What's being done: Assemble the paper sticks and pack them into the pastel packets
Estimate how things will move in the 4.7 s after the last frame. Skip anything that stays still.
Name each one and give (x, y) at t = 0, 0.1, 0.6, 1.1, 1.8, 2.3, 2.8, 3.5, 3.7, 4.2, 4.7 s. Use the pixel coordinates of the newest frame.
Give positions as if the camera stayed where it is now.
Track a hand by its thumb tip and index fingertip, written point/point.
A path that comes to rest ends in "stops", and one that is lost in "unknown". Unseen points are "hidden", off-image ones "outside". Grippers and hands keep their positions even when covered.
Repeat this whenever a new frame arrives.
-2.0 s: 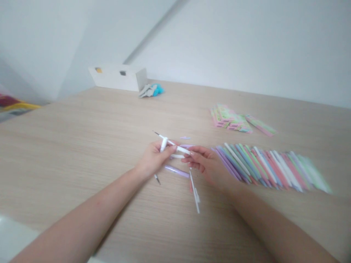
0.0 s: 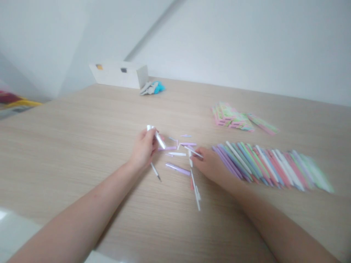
white pen barrel: (160, 140) (159, 140) (162, 144) (172, 145) (176, 149) (172, 156) stops
white pen barrel: (150, 130) (150, 130) (157, 132) (170, 144) (173, 148) (171, 153) (171, 153) (171, 153) (171, 153) hidden hidden
thin white pen refill: (193, 151) (192, 152) (196, 142) (193, 150) (191, 155) (191, 158) stops
lilac pen barrel: (168, 148) (168, 148) (168, 148) hidden hidden hidden (168, 146) (172, 142) (176, 146) (177, 149) (177, 150)
left hand: (158, 129)/(159, 133) (158, 129)/(159, 133) (163, 132)/(164, 138) (175, 148)/(176, 146) (173, 155)/(178, 144) (170, 146)/(176, 142) (163, 148)/(166, 147) (170, 146)/(170, 145) (177, 149)/(178, 145) (186, 157)/(189, 146) (181, 151)/(191, 147)
right hand: (194, 156)/(193, 158) (192, 158)/(192, 158) (200, 149)/(195, 154) (200, 155)/(196, 151) (200, 154)/(198, 154) (200, 153)/(199, 155) (198, 149)/(192, 142) (195, 152)/(194, 151) (196, 151)/(194, 149) (193, 150)/(188, 153) (194, 149)/(189, 153)

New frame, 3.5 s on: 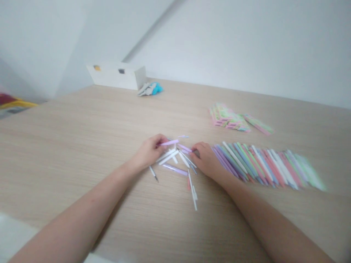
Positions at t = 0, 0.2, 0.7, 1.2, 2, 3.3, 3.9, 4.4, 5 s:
lilac pen barrel: (169, 142) (173, 146) (174, 149) (173, 151) (170, 134) (172, 136) (171, 135) (169, 135) (179, 138)
left hand: (168, 146)/(168, 146) (174, 149)/(175, 146) (182, 158)/(186, 147) (178, 151)/(188, 147) (171, 140)/(170, 137) (175, 143)/(174, 144) (174, 141)/(173, 143) (173, 141)/(172, 140) (179, 152)/(183, 147)

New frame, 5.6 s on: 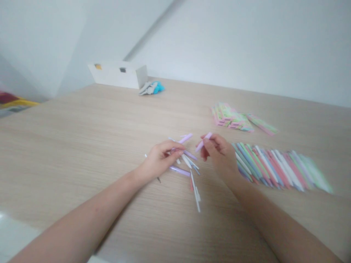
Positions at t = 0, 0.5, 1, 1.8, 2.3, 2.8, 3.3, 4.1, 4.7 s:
lilac pen barrel: (184, 140) (180, 138) (179, 137) (183, 138) (188, 141) (175, 134) (174, 133) (175, 133) (186, 138)
lilac pen barrel: (203, 142) (194, 154) (196, 158) (196, 158) (196, 158) (196, 158) (196, 158) (196, 158) hidden
shiny purple pen barrel: (179, 171) (179, 171) (179, 171) (179, 171) (179, 171) (179, 171) (179, 168) (169, 182) (182, 154)
left hand: (183, 153)/(186, 151) (179, 149)/(182, 147) (179, 148)/(182, 147) (182, 151)/(184, 149) (185, 156)/(187, 155) (178, 142)/(179, 141) (177, 141)/(177, 141) (175, 141)/(177, 141) (179, 149)/(184, 148)
right hand: (205, 140)/(200, 141) (194, 156)/(194, 159) (200, 152)/(198, 151) (192, 153)/(190, 154) (190, 161)/(190, 156) (188, 162)/(184, 162) (185, 170)/(183, 170) (175, 187)/(175, 184) (187, 167)/(185, 162)

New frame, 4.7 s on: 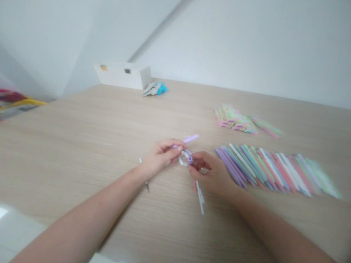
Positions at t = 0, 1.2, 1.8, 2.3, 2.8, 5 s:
lilac pen barrel: (190, 139) (181, 137) (181, 149) hidden hidden hidden
shiny purple pen barrel: (187, 155) (190, 151) (194, 155) hidden hidden hidden
left hand: (182, 149)/(187, 149) (181, 147)/(184, 145) (177, 152)/(182, 147) (180, 152)/(184, 148) (185, 163)/(187, 147) (180, 166)/(195, 156)
right hand: (190, 168)/(188, 163) (193, 160)/(194, 162) (194, 160)/(197, 163) (194, 157)/(190, 148) (195, 156)/(189, 150) (219, 116)/(222, 110)

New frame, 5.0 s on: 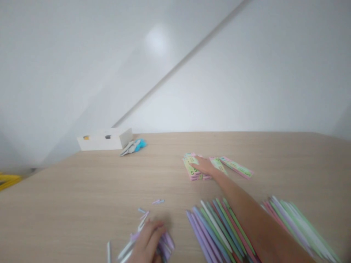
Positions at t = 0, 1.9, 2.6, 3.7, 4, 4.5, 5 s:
stack of pastel packets: (194, 168) (174, 188) stops
stack of pastel packets: (217, 167) (218, 167) (203, 173) (198, 182) stops
pink and green packet: (237, 167) (236, 166) (219, 171) (214, 176) stops
pastel packet with white flap: hidden (175, 189) (175, 189) (170, 189) (169, 189) (168, 191) (166, 196)
left hand: (146, 253)/(164, 230) (151, 251)/(166, 233) (154, 250)/(169, 233) (156, 248)/(170, 234) (156, 247)/(169, 234) (156, 246)/(170, 233) (161, 235)/(163, 216)
right hand: (191, 165)/(194, 157) (215, 170)/(223, 164) (201, 180)/(208, 172) (181, 191)/(185, 179) (172, 199)/(181, 183) (176, 199)/(181, 184) (177, 202)/(183, 186)

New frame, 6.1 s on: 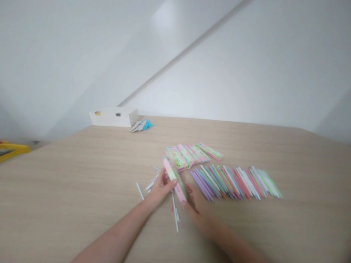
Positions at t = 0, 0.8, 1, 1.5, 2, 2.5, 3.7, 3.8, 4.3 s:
pastel packet with white flap: (174, 182) (170, 174) (176, 179) (181, 188) (180, 189) (178, 187) stops
left hand: (176, 181)/(174, 169) (174, 184)/(166, 162) (175, 188)/(174, 167) (172, 195)/(181, 177) (176, 198)/(180, 180) (174, 195)/(177, 178) stops
right hand: (185, 202)/(184, 185) (189, 197)/(187, 188) (194, 189)/(189, 187) (194, 188)/(189, 192) (192, 189)/(187, 193) (193, 189)/(189, 196) (210, 186)/(210, 187) (210, 187)/(210, 187) (210, 189)/(209, 188)

